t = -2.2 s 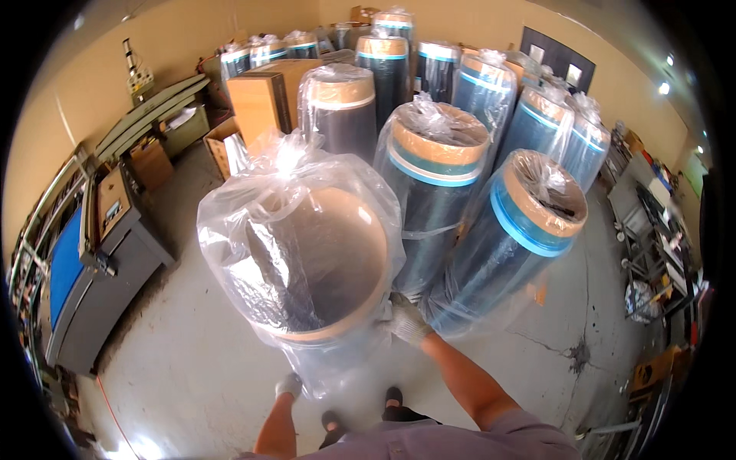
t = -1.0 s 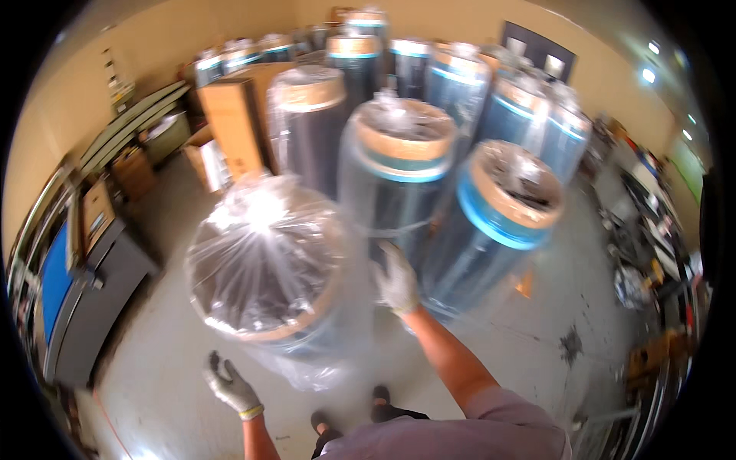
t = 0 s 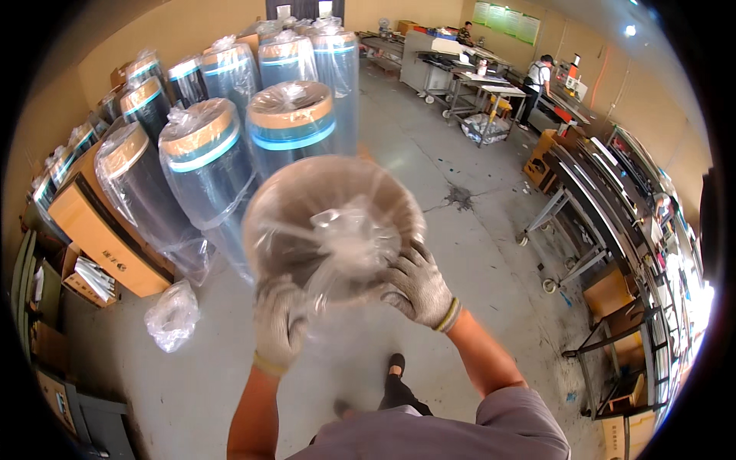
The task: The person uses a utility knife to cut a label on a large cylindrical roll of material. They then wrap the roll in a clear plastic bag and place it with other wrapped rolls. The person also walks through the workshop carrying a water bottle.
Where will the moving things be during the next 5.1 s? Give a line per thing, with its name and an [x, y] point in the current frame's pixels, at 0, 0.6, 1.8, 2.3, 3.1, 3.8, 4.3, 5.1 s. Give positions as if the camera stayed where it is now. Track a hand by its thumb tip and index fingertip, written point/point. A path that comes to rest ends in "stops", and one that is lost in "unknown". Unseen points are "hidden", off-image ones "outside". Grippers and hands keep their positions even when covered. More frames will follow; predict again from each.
plastic-wrapped roll with thin blue stripe: [333, 247] [457, 177] [394, 106] [384, 106] stops
black marker pen: [303, 110] [303, 110] [303, 110] [303, 110] [303, 110] [316, 92] [325, 80] [311, 92]
small loop of string: hidden hidden hidden hidden hidden hidden [299, 121] [212, 65]
left hand: [315, 320]/[310, 294] [427, 164]/[427, 147] [408, 125]/[403, 99] [402, 119]/[394, 111] [377, 150]/[372, 148] [292, 129]/[285, 121] [304, 122]/[299, 125] [206, 59]/[209, 59]
right hand: [389, 296]/[383, 272] [483, 195]/[485, 173] [429, 118]/[427, 114] [415, 102]/[418, 96] [431, 88]/[437, 95] [297, 120]/[293, 122] [329, 88]/[328, 85] [319, 102]/[312, 95]

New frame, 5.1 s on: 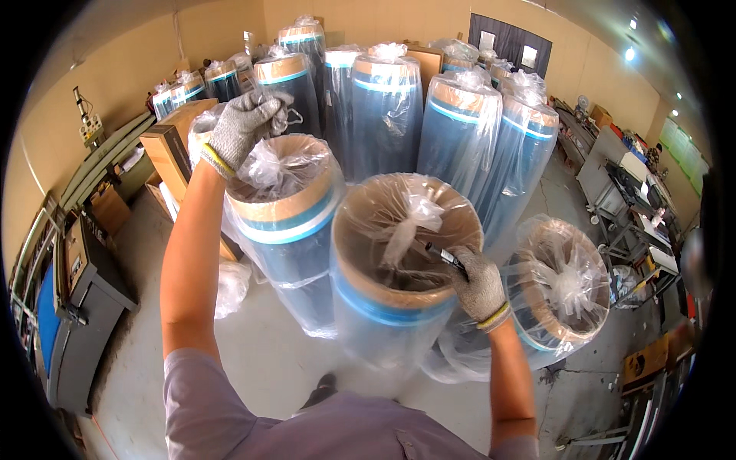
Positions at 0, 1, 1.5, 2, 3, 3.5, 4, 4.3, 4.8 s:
dark roll with wide blue band: [397, 276] [397, 276] [397, 276] [397, 276] [385, 295] [375, 289] [393, 296] [395, 305] [401, 307]
clear plastic bag: [400, 259] [400, 259] [400, 259] [400, 259] [384, 295] [373, 288] [396, 295] [399, 303] [417, 303]
black marker pen: [446, 256] [326, 113] [293, 123] hidden hidden hidden hidden [267, 191] [267, 191]
small loop of string: [289, 116] [281, 168] hidden hidden hidden hidden hidden hidden hidden
left hand: [276, 103]/[287, 101] [268, 173]/[270, 135] [238, 197]/[240, 172] [244, 160]/[252, 154] [328, 286]/[324, 280] [308, 220]/[310, 209] [331, 287]/[331, 259] [342, 302]/[340, 267] [346, 345]/[339, 320]
right hand: [454, 269]/[448, 252] [319, 132]/[323, 126] [288, 139]/[293, 133] [350, 254]/[361, 239] [426, 440]/[426, 450] [419, 442]/[420, 447] [389, 428]/[395, 428] [415, 403]/[435, 395] [470, 346]/[480, 335]

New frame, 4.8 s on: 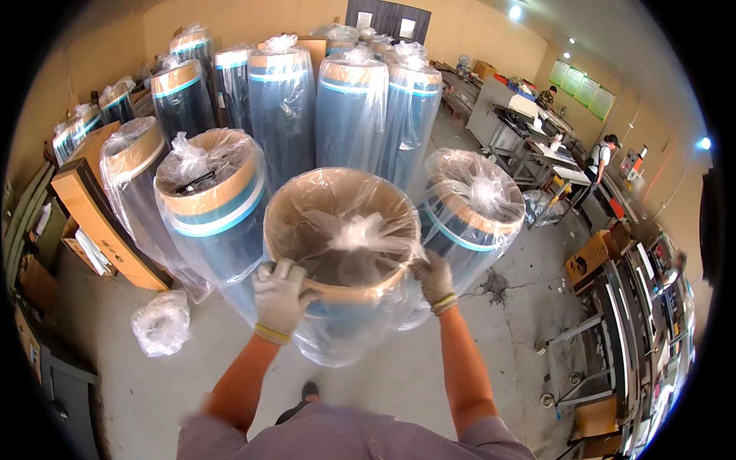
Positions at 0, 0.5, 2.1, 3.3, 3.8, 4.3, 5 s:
clear plastic bag: [357, 247] [508, 234] [459, 386] [466, 156] [471, 156] [474, 152] [480, 159]
left hand: [316, 292]/[303, 271] [355, 292]/[314, 233] [368, 384]/[371, 377] [277, 391]/[273, 389] [289, 381]/[284, 378] [238, 443]/[241, 452] [205, 442]/[211, 452]
right hand: [418, 258]/[422, 249] [645, 258]/[652, 243] [473, 433]/[477, 428] [479, 208]/[476, 203] [491, 213]/[490, 211] [496, 209]/[501, 203] [205, 314]/[214, 319]

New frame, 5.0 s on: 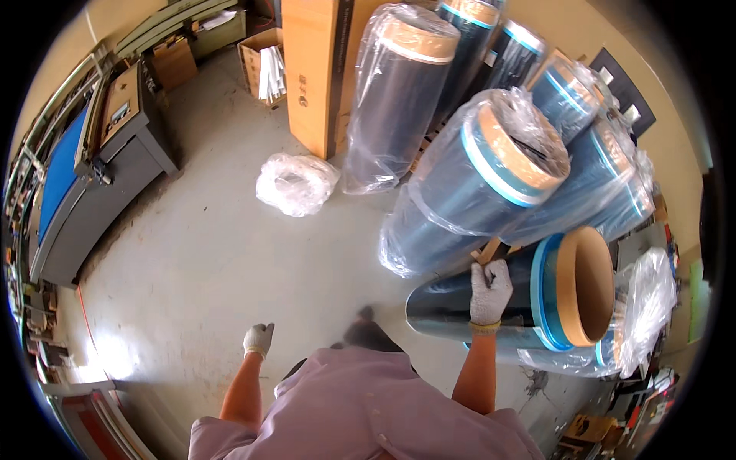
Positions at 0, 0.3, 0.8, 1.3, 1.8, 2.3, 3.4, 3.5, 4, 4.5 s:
black marker pen: [529, 152] [529, 152] [529, 152] [530, 140] [531, 122] [416, 255] [185, 397] [182, 393] [167, 458] hidden
left hand: [273, 325]/[266, 333] [251, 350]/[245, 359] [257, 222]/[256, 231] [288, 197]/[284, 203] [327, 179]/[324, 180] [405, 259]/[413, 263] outside outside outside outside
right hand: [477, 266]/[489, 280] [429, 206]/[433, 210] [523, 147]/[526, 144] [530, 165]/[529, 166] [519, 129]/[532, 122] [412, 260]/[412, 270] [189, 402]/[185, 391] [184, 394]/[182, 382] [173, 457]/[173, 454] unknown

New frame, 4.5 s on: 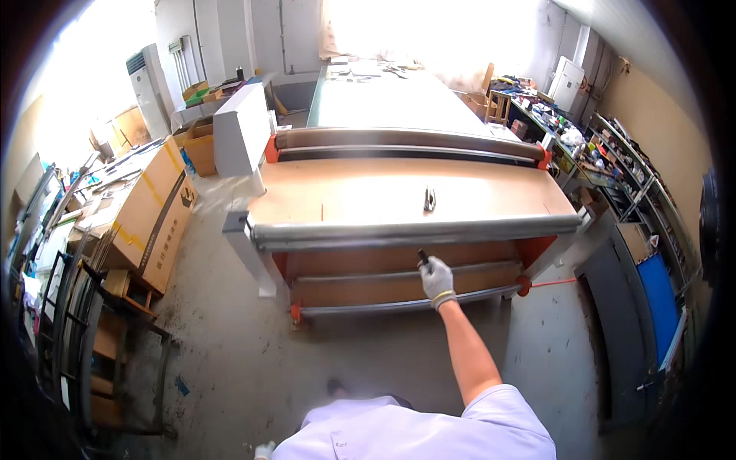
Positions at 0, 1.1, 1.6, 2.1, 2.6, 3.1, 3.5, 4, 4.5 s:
black marker pen: [424, 260] [204, 228] [161, 214] [175, 159] [229, 122] [283, 101] [298, 89] [320, 80] [348, 80]
yellow and black utility knives: [429, 199] [201, 233] [161, 220] [175, 165] [187, 143] [260, 117] [234, 137] [289, 97] [320, 81]
left hand: [275, 438]/[271, 441] [202, 331]/[203, 335] [160, 237]/[161, 226] [172, 177]/[175, 169] [188, 154]/[190, 152] [258, 116]/[258, 119] [239, 136]/[235, 139] [288, 96]/[287, 98] [315, 79]/[321, 80]
right hand: [425, 264]/[427, 266] [204, 243]/[207, 238] [159, 221]/[163, 222] [170, 169]/[174, 166] [230, 128]/[230, 130] [282, 107]/[285, 112] [299, 93]/[302, 96] [320, 85]/[325, 86] [346, 86]/[351, 87]

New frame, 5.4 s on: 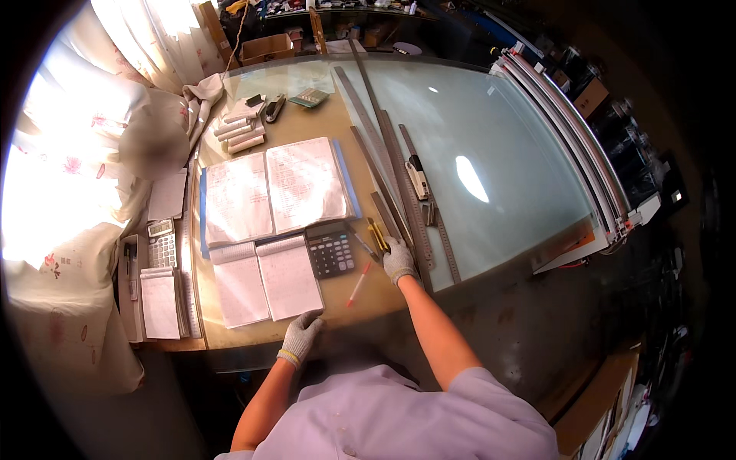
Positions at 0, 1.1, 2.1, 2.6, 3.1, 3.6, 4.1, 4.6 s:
left hand: [321, 320]/[322, 313] [431, 317]/[435, 313] [500, 372]/[500, 373] [485, 378]/[485, 387] [487, 408]/[492, 409] [487, 411]/[496, 408] [461, 316]/[460, 321] [467, 322]/[456, 318]
right hand: [384, 253]/[389, 239] [465, 360]/[452, 328] [490, 434]/[493, 415] [479, 419]/[478, 401] [486, 420]/[486, 403] [491, 405]/[526, 393] [454, 369]/[462, 344] [443, 416]/[461, 393]

